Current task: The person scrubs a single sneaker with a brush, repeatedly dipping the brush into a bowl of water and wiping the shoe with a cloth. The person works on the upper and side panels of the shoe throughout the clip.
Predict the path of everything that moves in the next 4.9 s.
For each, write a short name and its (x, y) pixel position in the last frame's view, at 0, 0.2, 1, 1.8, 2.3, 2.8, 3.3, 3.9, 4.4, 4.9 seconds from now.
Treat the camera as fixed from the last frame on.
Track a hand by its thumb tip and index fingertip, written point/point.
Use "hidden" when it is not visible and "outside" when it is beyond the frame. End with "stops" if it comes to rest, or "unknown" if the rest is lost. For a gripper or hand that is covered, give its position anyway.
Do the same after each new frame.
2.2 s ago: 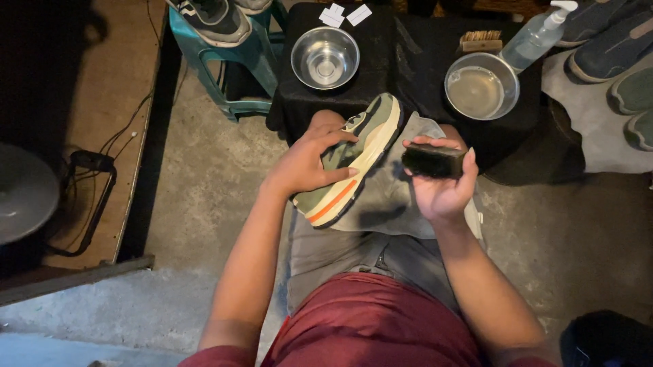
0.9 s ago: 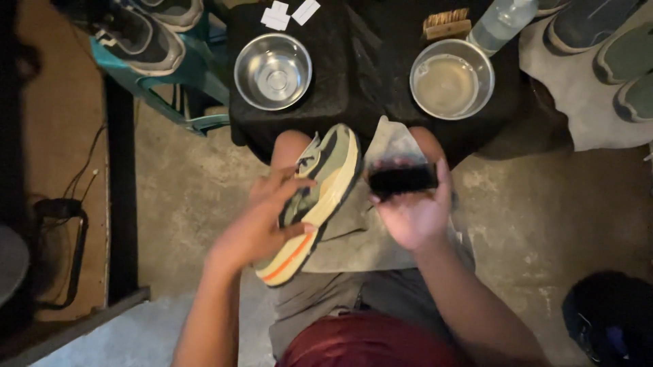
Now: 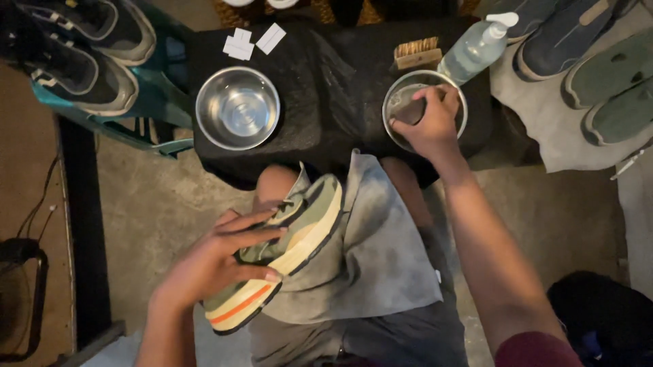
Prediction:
green and cream sneaker with orange stripe: (280, 251) (284, 248) (284, 246) (292, 254) (289, 255) (288, 253) (284, 253) (274, 254) (285, 262) (278, 271)
dark shoe brush with black bristles: (414, 110) (411, 109) (444, 97) (461, 97) (447, 115) (472, 112) (453, 110) (430, 109) (422, 150) (483, 207)
left hand: (275, 283)/(287, 233) (278, 277)/(288, 231) (287, 272)/(285, 217) (295, 275)/(292, 222) (294, 274)/(292, 222) (292, 266)/(289, 219) (296, 289)/(287, 219) (286, 277)/(284, 223) (295, 275)/(293, 230) (285, 288)/(284, 239)
right hand: (395, 124)/(416, 100) (393, 129)/(412, 90) (421, 116)/(460, 73) (441, 108)/(483, 69) (427, 118)/(465, 85) (457, 114)/(497, 94) (452, 109)/(472, 103) (441, 104)/(501, 106) (450, 127)/(434, 129) (539, 213)/(491, 183)

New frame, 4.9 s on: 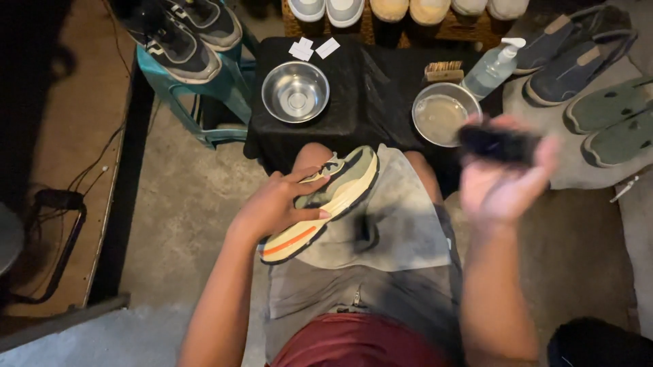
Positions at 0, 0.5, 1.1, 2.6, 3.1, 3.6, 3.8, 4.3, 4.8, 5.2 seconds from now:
green and cream sneaker with orange stripe: (321, 204) (324, 199) (317, 210) (314, 208) (322, 208) (341, 195) (346, 194) (350, 185) (345, 183) (342, 185)
dark shoe brush with black bristles: (498, 144) (466, 100) (359, 198) (376, 177) (425, 163) (465, 119) (451, 112) (443, 119) (457, 104) (462, 94)
left hand: (326, 217)/(330, 180) (328, 212)/(331, 184) (331, 216)/(336, 184) (328, 228)/(337, 199) (335, 221)/(344, 195) (365, 191)/(379, 146) (374, 194)/(388, 142) (369, 188)/(382, 144) (366, 185)/(376, 143) (358, 191)/(372, 149)
right hand: (540, 141)/(505, 126) (454, 95)/(483, 90) (339, 209)/(352, 183) (349, 190)/(378, 152) (406, 151)/(411, 138) (460, 109)/(466, 102) (433, 112)/(454, 102) (423, 126)/(441, 113) (451, 97)/(466, 86) (461, 89)/(474, 82)

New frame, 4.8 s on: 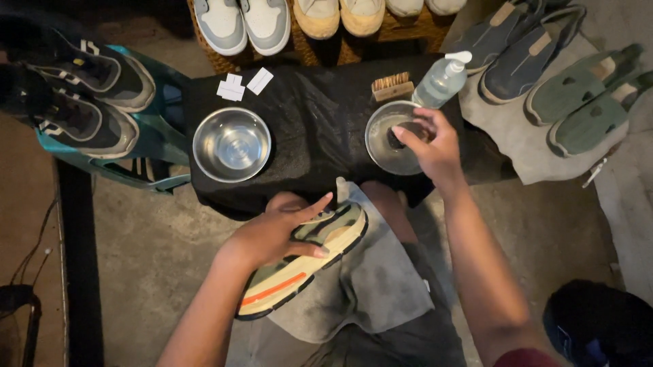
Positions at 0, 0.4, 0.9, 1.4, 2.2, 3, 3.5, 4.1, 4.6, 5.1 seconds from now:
green and cream sneaker with orange stripe: (302, 258) (299, 258) (292, 276) (268, 296) (258, 300) (268, 315) (262, 309) (259, 315) stops
dark shoe brush with black bristles: (407, 134) (411, 119) (421, 125) (410, 125) (411, 127) (415, 132) (319, 265) (305, 291) (312, 270) (294, 323)
left hand: (324, 257)/(328, 199) (318, 262)/(325, 206) (307, 280)/(305, 211) (287, 305)/(269, 224) (280, 320)/(266, 257) (288, 326)/(272, 255) (296, 335)/(287, 268) (288, 355)/(283, 272) (285, 358)/(283, 273) (277, 353)/(282, 279)
right hand: (399, 129)/(413, 111) (408, 116)/(421, 102) (429, 110)/(435, 97) (405, 112)/(423, 99) (419, 110)/(444, 105) (403, 120)/(444, 105) (310, 284)/(317, 238) (285, 297)/(279, 276) (289, 282)/(291, 257) (275, 336)/(275, 306)

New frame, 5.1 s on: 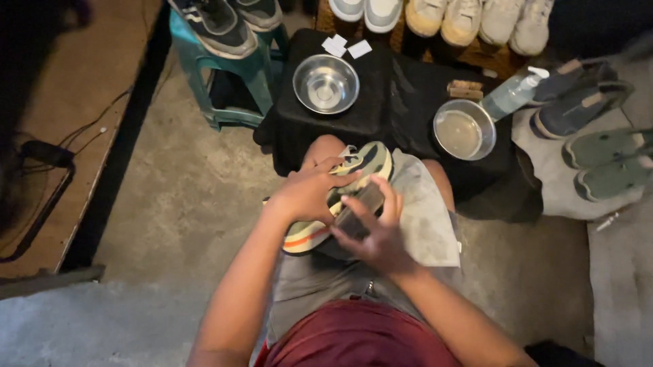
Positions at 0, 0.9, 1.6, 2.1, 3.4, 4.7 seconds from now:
dark shoe brush with black bristles: (359, 210) (404, 167) (398, 164) (371, 189) (388, 174) (359, 213)
left hand: (337, 229)/(359, 175) (343, 240)/(364, 176) (343, 241)/(360, 178) (342, 240)/(358, 176) (339, 235)/(354, 172) (333, 241)/(356, 177)
right hand: (336, 219)/(351, 189) (373, 178)/(400, 154) (370, 179)/(385, 158) (345, 201)/(361, 172) (359, 183)/(376, 159) (334, 239)/(342, 208)

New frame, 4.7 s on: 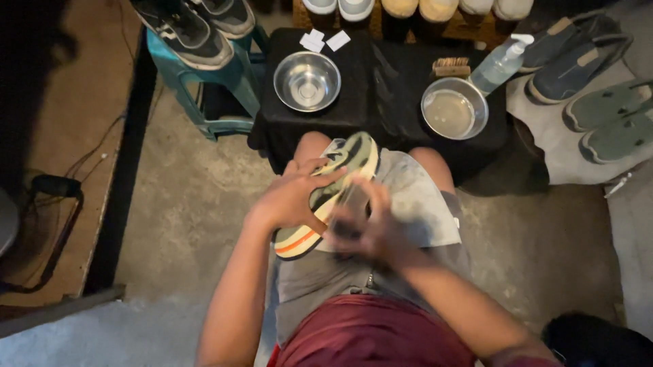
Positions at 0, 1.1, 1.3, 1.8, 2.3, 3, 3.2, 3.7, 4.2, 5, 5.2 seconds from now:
dark shoe brush with black bristles: (350, 208) (344, 207) (374, 174) (338, 214) (373, 172) (381, 183) (371, 201) (408, 170) (396, 186) (381, 193) (401, 162)
left hand: (326, 238)/(344, 171) (324, 236)/(343, 169) (328, 244)/(345, 166) (317, 159)/(346, 167) (307, 149)/(343, 166) (332, 240)/(349, 180) (328, 242)/(348, 182) (324, 246)/(348, 185) (328, 243)/(345, 186) (333, 230)/(343, 186) (335, 228)/(345, 184)
right hand: (328, 236)/(332, 205) (322, 228)/(326, 200) (344, 187)/(353, 163) (319, 232)/(325, 203) (332, 193)/(346, 162) (360, 207)/(367, 169) (353, 223)/(358, 184) (384, 194)/(390, 159) (371, 203)/(381, 165) (361, 210)/(365, 176) (369, 193)/(374, 164)

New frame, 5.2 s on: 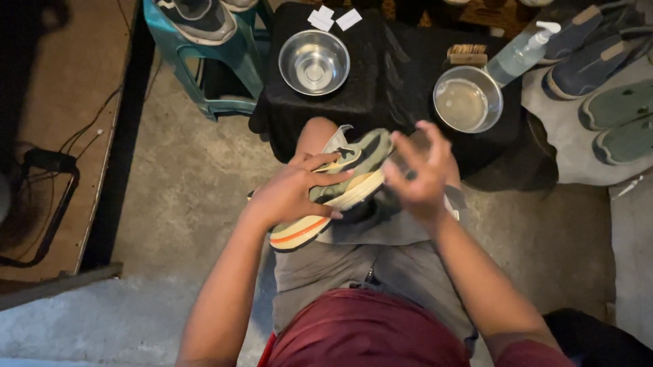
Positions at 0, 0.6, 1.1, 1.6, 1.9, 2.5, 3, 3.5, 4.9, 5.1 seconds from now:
dark shoe brush with black bristles: (410, 156) (379, 198) (407, 152) (405, 160) (417, 150) (380, 200) (416, 164) (417, 152) (416, 149) (411, 150)
right hand: (375, 187)/(381, 157) (360, 215)/(365, 179) (378, 180)/(384, 149) (391, 169)/(396, 140) (395, 161)/(416, 128) (360, 215)/(368, 181) (390, 172)/(401, 142) (395, 159)/(406, 133) (445, 141)/(415, 133) (423, 142)/(414, 132)

